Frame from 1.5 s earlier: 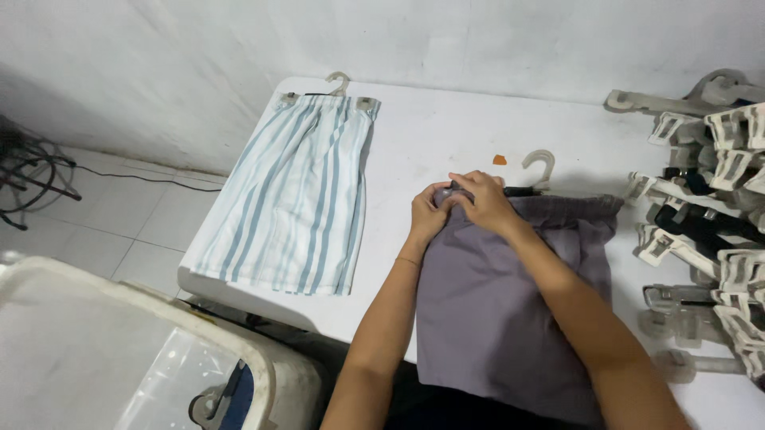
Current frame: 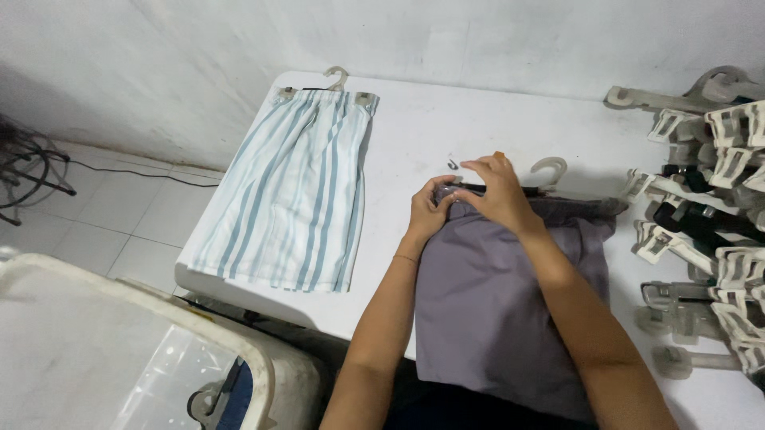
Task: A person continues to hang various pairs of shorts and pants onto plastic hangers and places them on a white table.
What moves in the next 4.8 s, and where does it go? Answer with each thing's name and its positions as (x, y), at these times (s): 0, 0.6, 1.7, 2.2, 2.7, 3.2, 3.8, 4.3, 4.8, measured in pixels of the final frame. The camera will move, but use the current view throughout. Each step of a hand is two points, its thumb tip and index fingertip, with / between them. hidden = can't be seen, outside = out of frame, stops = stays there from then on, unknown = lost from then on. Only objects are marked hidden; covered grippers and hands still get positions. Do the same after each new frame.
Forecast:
small metal spring clip: hidden (448, 151) hidden hidden (452, 188) (451, 190) (458, 184) (467, 185) (456, 194)
right hand: (455, 199)/(464, 170) (457, 205)/(460, 193) (463, 178)/(455, 175) (457, 191)/(448, 194) (454, 191)/(455, 186) (465, 226)/(451, 190) (456, 203)/(454, 183) (456, 187)/(464, 189) (459, 192)/(467, 196)

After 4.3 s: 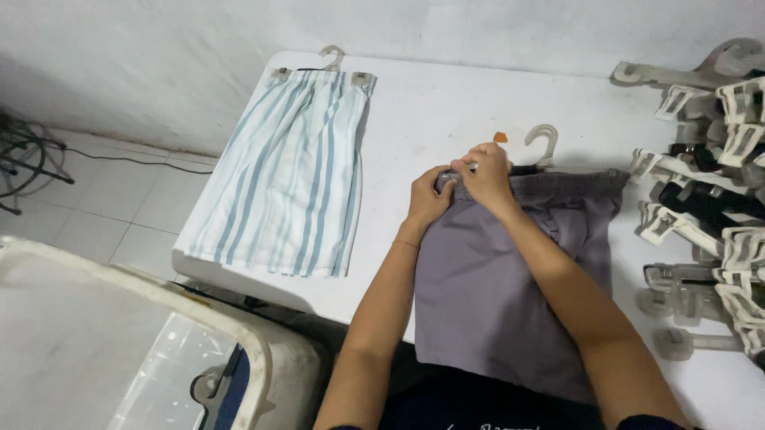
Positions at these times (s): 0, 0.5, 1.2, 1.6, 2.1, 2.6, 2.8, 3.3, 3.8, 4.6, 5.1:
small metal spring clip: (466, 167) (455, 176) (455, 178) hidden hidden hidden hidden hidden hidden hidden hidden
left hand: (457, 187)/(453, 174) (457, 191)/(454, 177) (460, 192)/(457, 179) (456, 194)/(457, 182) (458, 196)/(458, 183) (457, 196)/(456, 188) (457, 196)/(458, 189) (455, 196)/(451, 171) stops
right hand: (455, 169)/(463, 171) (458, 174)/(466, 178) (463, 179)/(462, 180) (461, 186)/(463, 182) (457, 190)/(464, 188) (458, 192)/(458, 184) (458, 191)/(457, 185) (465, 199)/(459, 181) (457, 197)/(460, 178) (459, 196)/(459, 175) (458, 200)/(451, 179)

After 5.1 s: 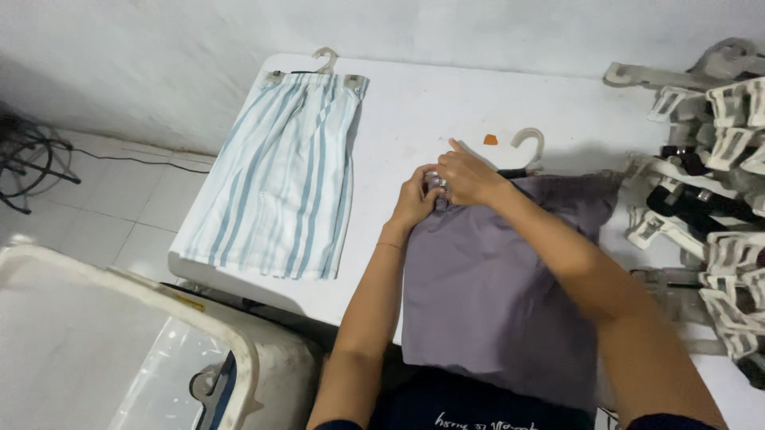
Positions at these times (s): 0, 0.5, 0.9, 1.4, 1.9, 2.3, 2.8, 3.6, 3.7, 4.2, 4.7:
purple shorts: (502, 281) (498, 276) (501, 272) (492, 252) (486, 230) (483, 229) (479, 224) (325, 152) (290, 135) (293, 158) (289, 164)
plastic clip hanger: (527, 171) (523, 171) (538, 160) (527, 139) (535, 135) (538, 136) (538, 135) (358, 38) (320, 21) (294, 71) (296, 75)
left hand: (446, 197)/(439, 172) (424, 171)/(415, 157) (440, 215)/(439, 177) (405, 281)/(403, 264) (393, 278)/(356, 251) (459, 359)/(476, 329) (419, 303)/(449, 291) (259, 255)/(268, 250) (232, 226)/(245, 227) (257, 228)/(243, 242) (236, 228)/(205, 234)
right hand: (447, 203)/(440, 182) (561, 205)/(585, 170) (613, 185)/(621, 172) (592, 160)/(598, 157) (588, 160)/(596, 156) (589, 159)/(598, 155) (593, 163)/(599, 160) (424, 66)/(428, 64) (383, 47)/(387, 45) (340, 79)/(347, 75) (342, 85)/(351, 81)

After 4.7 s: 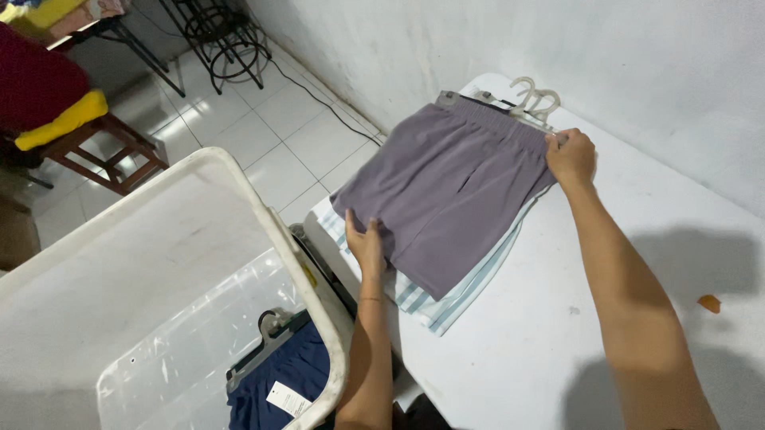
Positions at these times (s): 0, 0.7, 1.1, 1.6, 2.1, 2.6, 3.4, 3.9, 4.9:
plastic clip hanger: (510, 111) (512, 121) (512, 121) (510, 118) (521, 108) (525, 119) stops
left hand: (374, 229)/(346, 217) (425, 289)/(405, 259) (419, 285)/(401, 239) (429, 272)/(407, 245) (442, 280)/(408, 248) (442, 280)/(409, 250) outside outside outside
right hand: (552, 143)/(564, 144) (462, 195)/(483, 173) (406, 189)/(412, 166) (484, 126)/(504, 125) (512, 137)/(521, 117) (469, 168)/(492, 151) outside outside unknown

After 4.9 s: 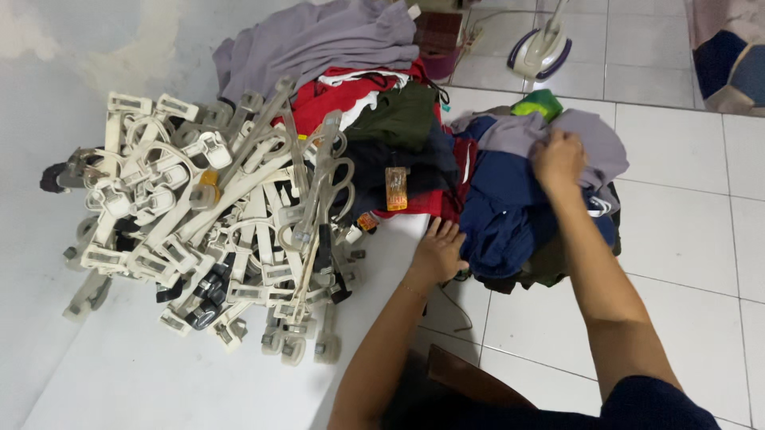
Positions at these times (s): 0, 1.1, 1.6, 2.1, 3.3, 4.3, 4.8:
purple shorts with white drawstring: (559, 141) (589, 78) (379, 227) outside outside outside outside
left hand: (473, 271)/(464, 242) (474, 268)/(469, 239) (374, 258)/(369, 271) outside outside outside outside
right hand: (538, 151)/(553, 142) outside (526, 106)/(507, 91) (211, 255)/(218, 223) (237, 390)/(216, 394) outside (191, 401)/(182, 366)

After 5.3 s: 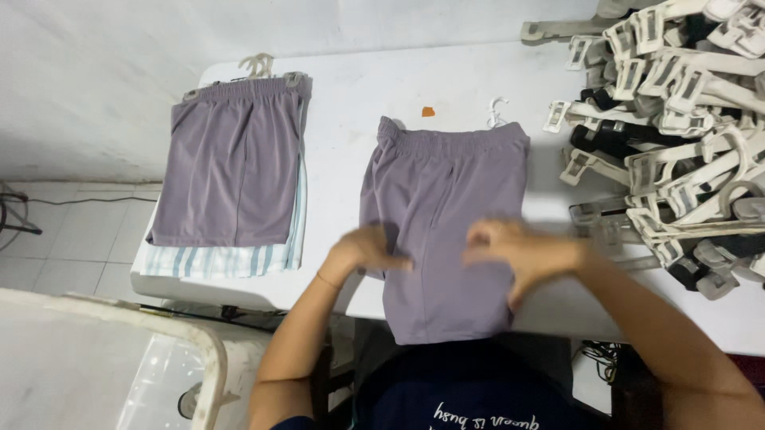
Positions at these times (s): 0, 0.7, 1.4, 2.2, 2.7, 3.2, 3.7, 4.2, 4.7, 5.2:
purple shorts with white drawstring: (445, 227) (445, 203) (443, 204) (444, 192) (447, 208) (439, 226) (437, 236) (431, 238) (441, 240) (442, 236)
left hand: (415, 270)/(384, 264) (400, 256)/(369, 238) (382, 270)/(371, 242) (369, 220)/(345, 192) (391, 231)/(378, 233) (375, 278)/(354, 263) (403, 177)/(387, 168) (373, 227)/(379, 224) (403, 188)/(376, 172) (383, 127)/(378, 144)
right hand: (500, 300)/(477, 252) (498, 234)/(539, 245) (501, 242)/(502, 228) (532, 229)/(518, 209) (498, 307)/(496, 288) (549, 313)/(534, 294) (494, 176)/(529, 143) (524, 256)/(518, 252) (494, 166)/(493, 144) (505, 151)/(517, 148)

